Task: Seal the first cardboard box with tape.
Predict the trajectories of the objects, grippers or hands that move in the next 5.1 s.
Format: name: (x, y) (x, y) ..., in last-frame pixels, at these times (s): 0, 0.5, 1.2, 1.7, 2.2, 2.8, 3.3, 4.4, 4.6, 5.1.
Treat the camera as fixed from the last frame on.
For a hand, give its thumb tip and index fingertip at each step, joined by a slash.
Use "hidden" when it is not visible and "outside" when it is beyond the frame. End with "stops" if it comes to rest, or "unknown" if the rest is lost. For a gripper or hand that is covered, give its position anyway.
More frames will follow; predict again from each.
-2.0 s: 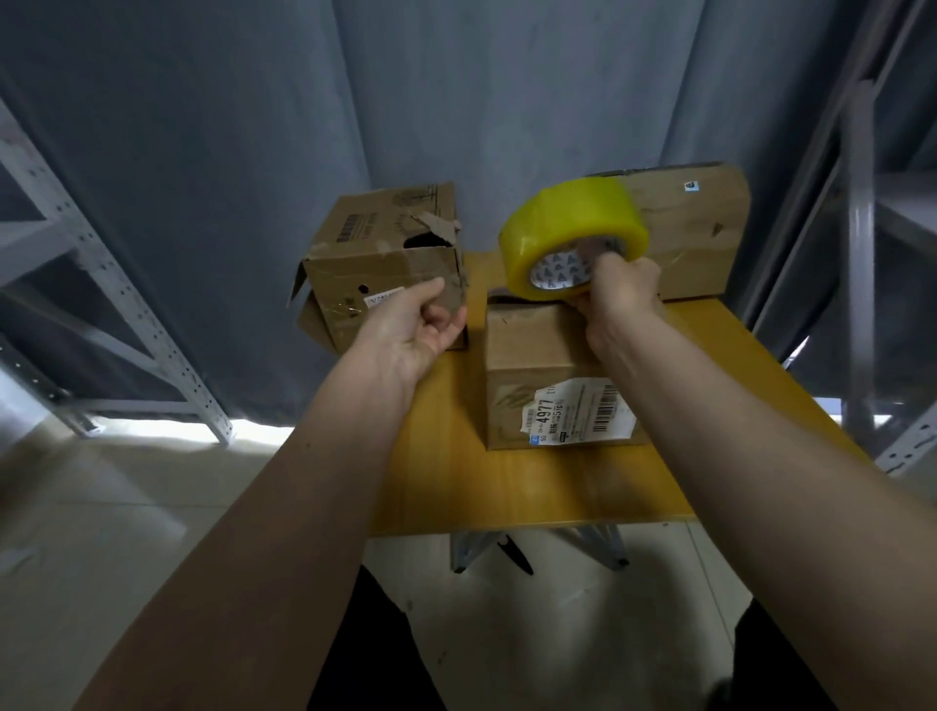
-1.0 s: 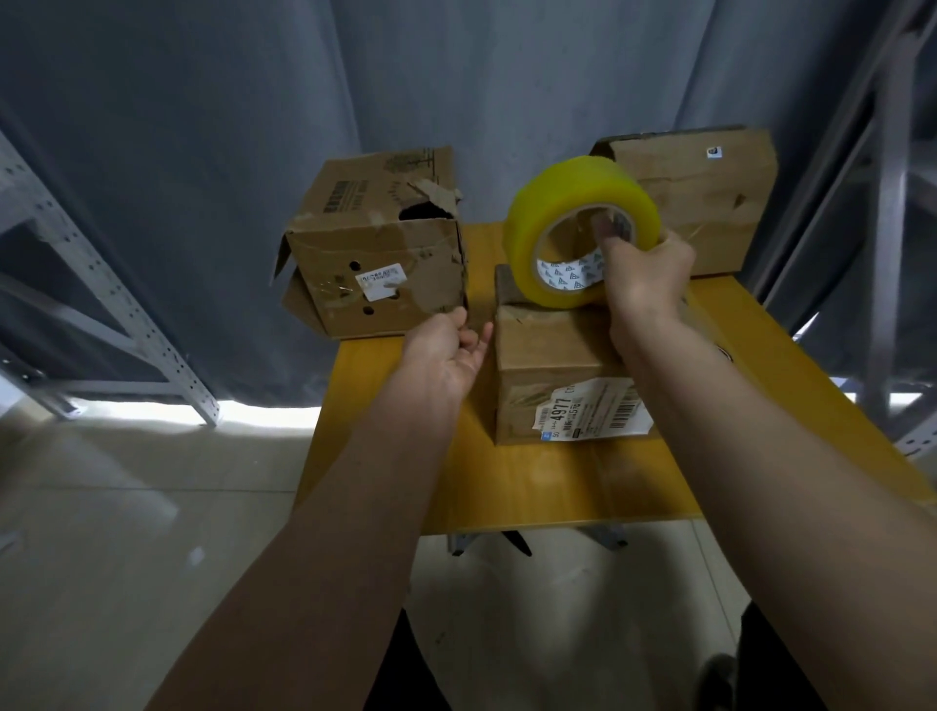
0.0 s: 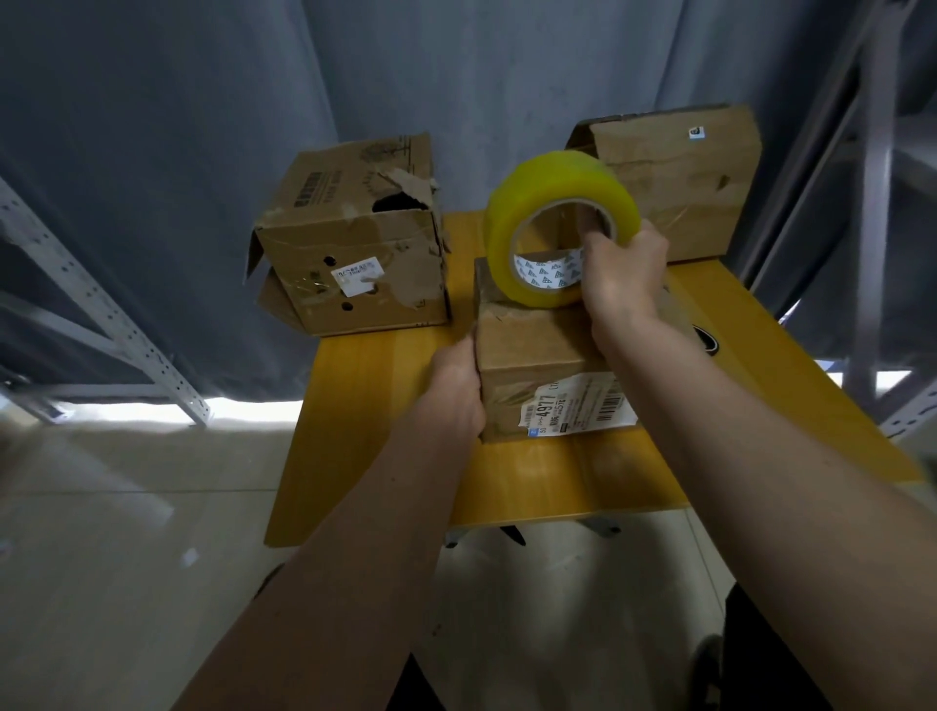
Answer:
yellow tape roll: (561, 229) (560, 231) (565, 237) (637, 229) (636, 230) (609, 233) (657, 224) (686, 222) (694, 222) (740, 274)
cardboard box with 4977 shipping label: (556, 361) (562, 359) (576, 363) (590, 352) (597, 353) (596, 346) (600, 342) (598, 341) (598, 342) (608, 334)
left hand: (488, 331)/(509, 346) (460, 315)/(448, 286) (569, 329)/(499, 278) (573, 330)/(497, 262) (573, 325)/(499, 264) (626, 312)/(536, 290) (626, 314)/(539, 264) (677, 309)/(609, 275) (688, 312)/(616, 279) (689, 313)/(632, 266)
right hand: (586, 218)/(584, 227) (584, 213)/(586, 226) (592, 233)/(617, 227) (664, 205)/(697, 221) (656, 207)/(662, 210) (614, 244)/(634, 251) (689, 209)/(684, 214) (687, 236)/(710, 241) (695, 225)/(710, 227) (733, 281)/(743, 295)

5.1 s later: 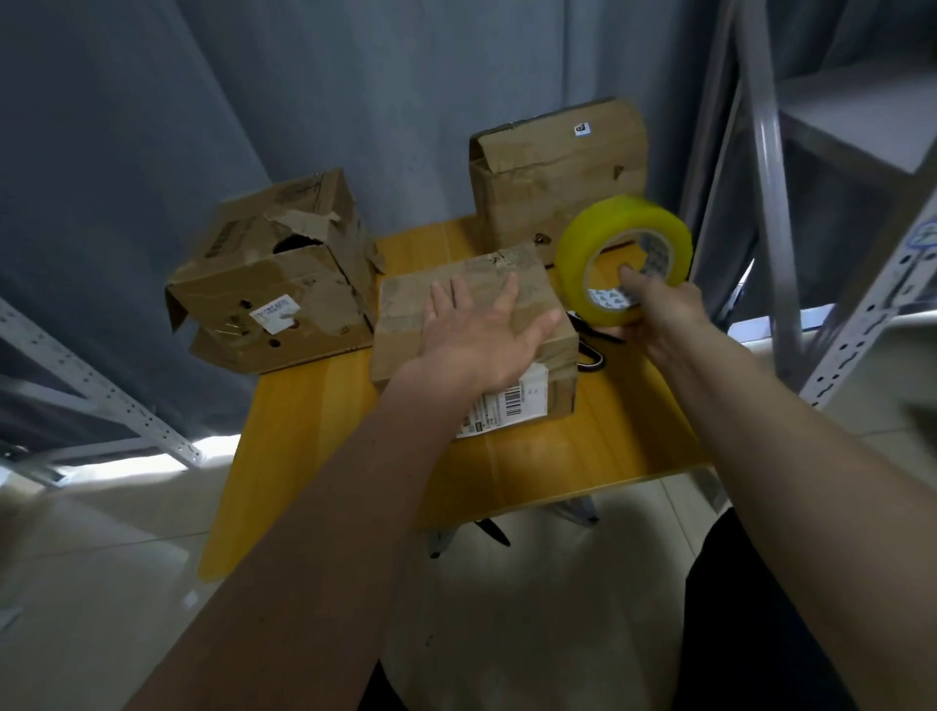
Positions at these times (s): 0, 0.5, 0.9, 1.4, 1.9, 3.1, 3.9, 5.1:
yellow tape roll: (624, 261) (611, 284) (611, 292) (596, 289) (590, 280) (385, 203) (447, 185) (442, 182)
cardboard box with 4977 shipping label: (476, 342) (479, 344) (479, 346) (460, 351) (458, 352) (437, 345) (441, 346) (440, 353)
left hand: (556, 310)/(512, 270) (613, 331)/(557, 254) (605, 345)/(555, 264) (464, 307)/(385, 292) (384, 312)/(360, 294) (390, 286)/(334, 242) (391, 284)/(349, 233) (467, 293)/(389, 254)
right hand: (615, 269)/(633, 281) (581, 308)/(579, 315) (594, 306)/(591, 317) (577, 320)/(568, 325) (552, 313)/(538, 327) (407, 202)/(422, 235) (454, 149)/(476, 183) (444, 150)/(447, 170)

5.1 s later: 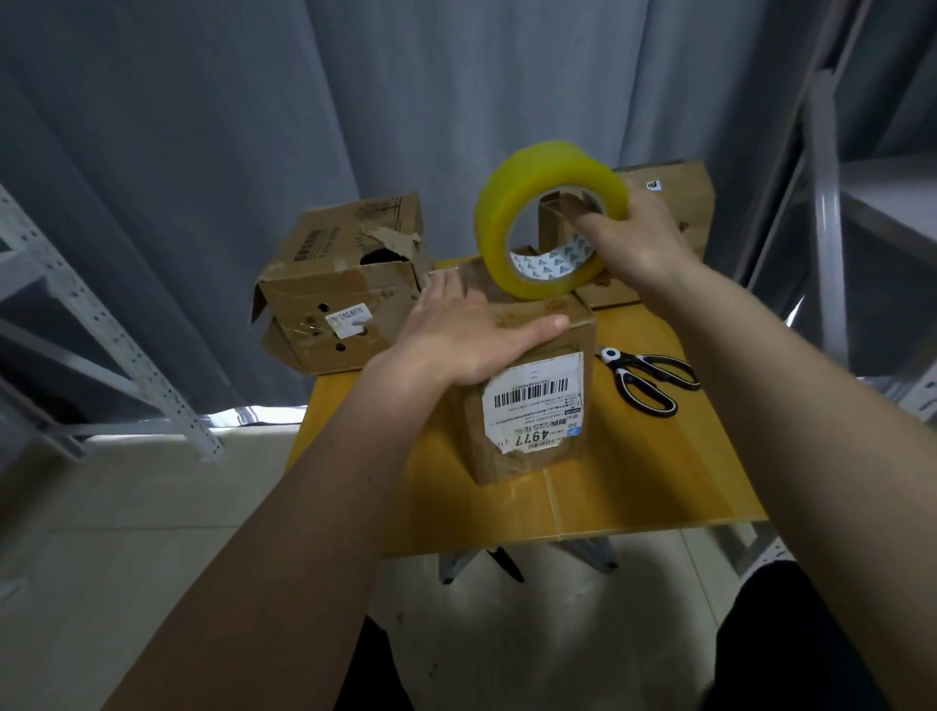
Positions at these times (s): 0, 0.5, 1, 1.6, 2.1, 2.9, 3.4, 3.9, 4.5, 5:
yellow tape roll: (550, 220) (535, 223) (592, 194) (638, 251) (626, 286) (536, 218) (424, 300) (473, 279) (553, 270) (633, 269)
cardboard box with 4977 shipping label: (520, 375) (522, 374) (518, 366) (525, 363) (525, 368) (471, 361) (509, 387) (505, 389) (526, 384) (530, 379)
left hand: (565, 322)/(477, 278) (587, 338)/(497, 338) (576, 334)/(468, 272) (586, 335)/(477, 271) (626, 355)/(542, 264) (517, 311)/(468, 231) (456, 373)/(424, 343) (448, 364)/(421, 331) (476, 349)/(440, 296) (527, 349)/(461, 305)
right hand: (559, 193)/(556, 211) (549, 212)/(547, 214) (604, 172)/(603, 169) (642, 242)/(650, 242) (614, 295)/(614, 304) (534, 242)/(543, 239) (442, 303)/(457, 295) (488, 268)/(489, 274) (555, 277)/(576, 284) (653, 244)/(664, 237)

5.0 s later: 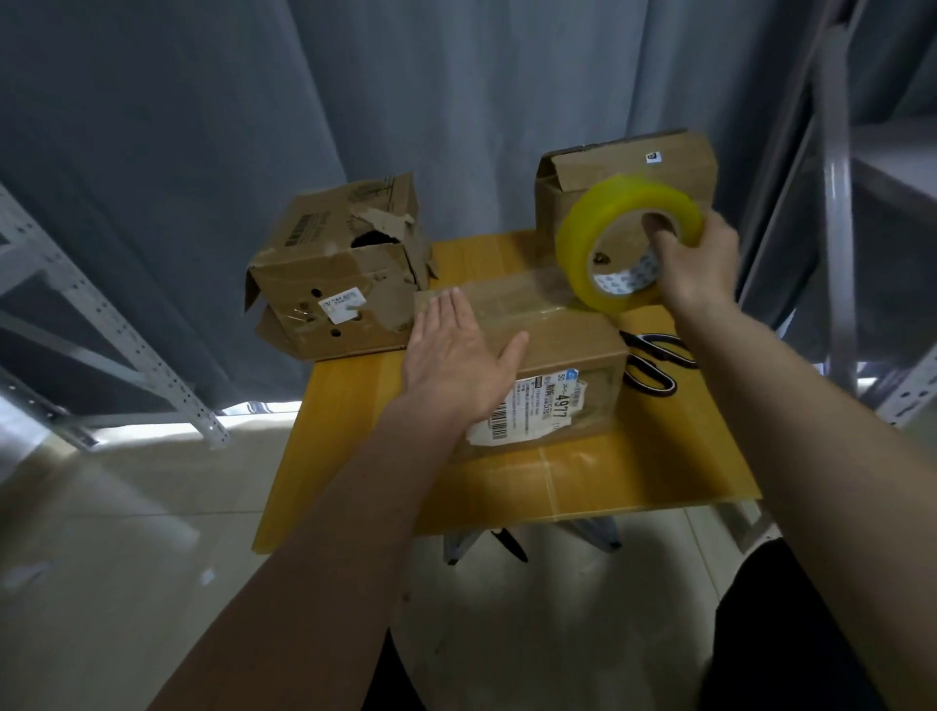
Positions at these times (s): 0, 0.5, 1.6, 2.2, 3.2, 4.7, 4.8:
yellow tape roll: (628, 243) (658, 273) (603, 347) (627, 343) (621, 350) stops
cardboard box with 4977 shipping label: (524, 359) (536, 360) (515, 371) (510, 373) (509, 387) (503, 422) (504, 426)
black and white scissors: (644, 356) (644, 356) (644, 356) (644, 356) (743, 329) (676, 430) (687, 445)
left hand: (520, 329)/(453, 286) (521, 333)/(458, 289) (558, 345)/(551, 301) (573, 323)/(585, 308) (568, 333)/(574, 317) (574, 400)/(524, 286) (574, 398)/(525, 284)
right hand: (649, 217)/(661, 209) (679, 255)/(689, 252) (616, 334)/(622, 322) (645, 361)/(648, 305) (672, 320)/(693, 344) (637, 382)/(595, 475) (653, 393)/(610, 492)

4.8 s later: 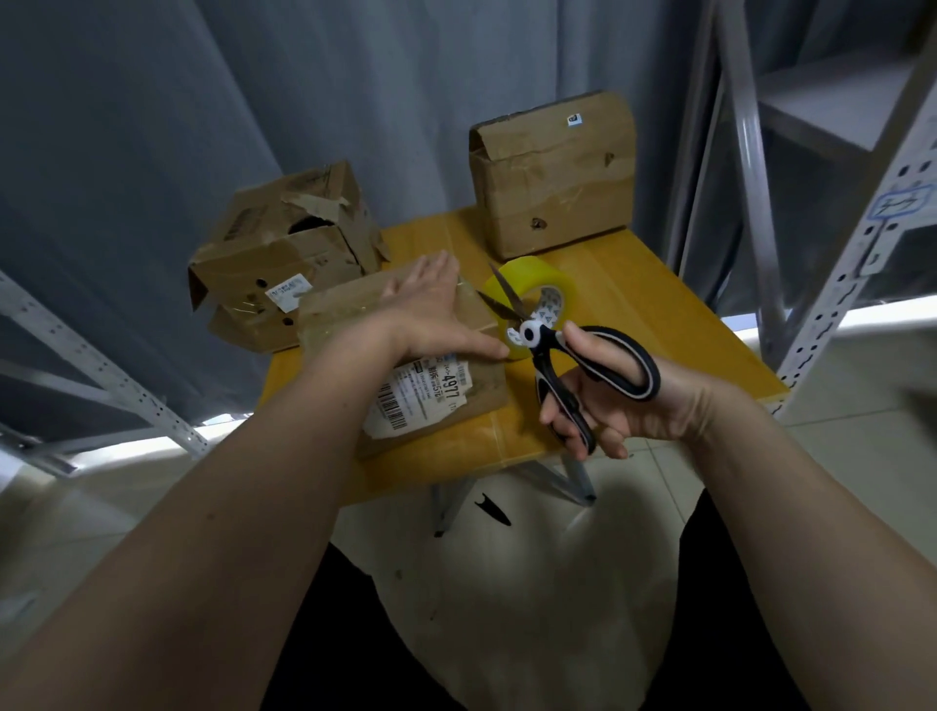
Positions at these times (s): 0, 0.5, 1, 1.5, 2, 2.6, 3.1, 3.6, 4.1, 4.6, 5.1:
yellow tape roll: (531, 298) (531, 298) (527, 293) (525, 298) (533, 292) (537, 289) (518, 234) (507, 204) (482, 170) (479, 97) (471, 110)
cardboard box with 4977 shipping label: (406, 362) (405, 361) (430, 376) stops
black and white scissors: (550, 352) (543, 350) (529, 347) (534, 352) (534, 341) (543, 327) (566, 351) (566, 329) (591, 313) (569, 297) (569, 297)
left hand: (507, 349)/(455, 250) (510, 358)/(465, 249) (507, 283)/(500, 264) (491, 298)/(483, 286) (511, 300)/(495, 296) (516, 300)/(501, 290) (519, 258)/(518, 253) (514, 232)/(517, 219) (485, 195)/(488, 180) (516, 171)/(501, 133) (523, 183)/(501, 156)
right hand: (561, 329)/(541, 428) (546, 318)/(523, 421) (525, 321)/(514, 420) (521, 334)/(531, 411) (537, 321)/(538, 411) (538, 310)/(547, 393) (542, 339)/(561, 404) (561, 352)/(573, 385) (585, 333)/(626, 346) (530, 187)/(514, 153) (526, 176)/(535, 174)

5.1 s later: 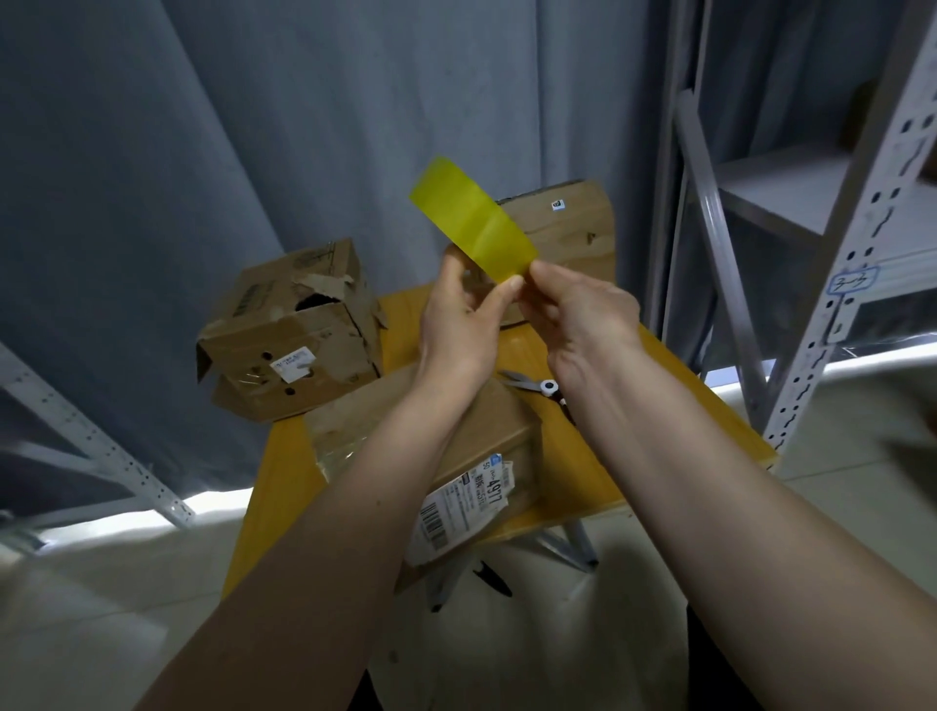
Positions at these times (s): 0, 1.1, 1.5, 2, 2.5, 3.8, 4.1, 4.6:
yellow tape roll: (474, 221) (511, 297) (513, 296) (517, 332) (492, 342) (567, 366) (644, 367) (643, 420)
left hand: (519, 275)/(499, 254) (513, 263)/(527, 278) (517, 291)/(523, 289) (520, 257)/(510, 319) (455, 227)/(475, 288) (556, 268)/(564, 300) (568, 283)/(597, 306) (624, 428)/(630, 416)
right hand: (522, 270)/(530, 270) (509, 306)/(545, 217) (518, 324)/(519, 232) (483, 327)/(512, 298) (499, 327)/(483, 292) (559, 252)/(556, 253) (652, 258)/(658, 261) (658, 378)/(665, 372)

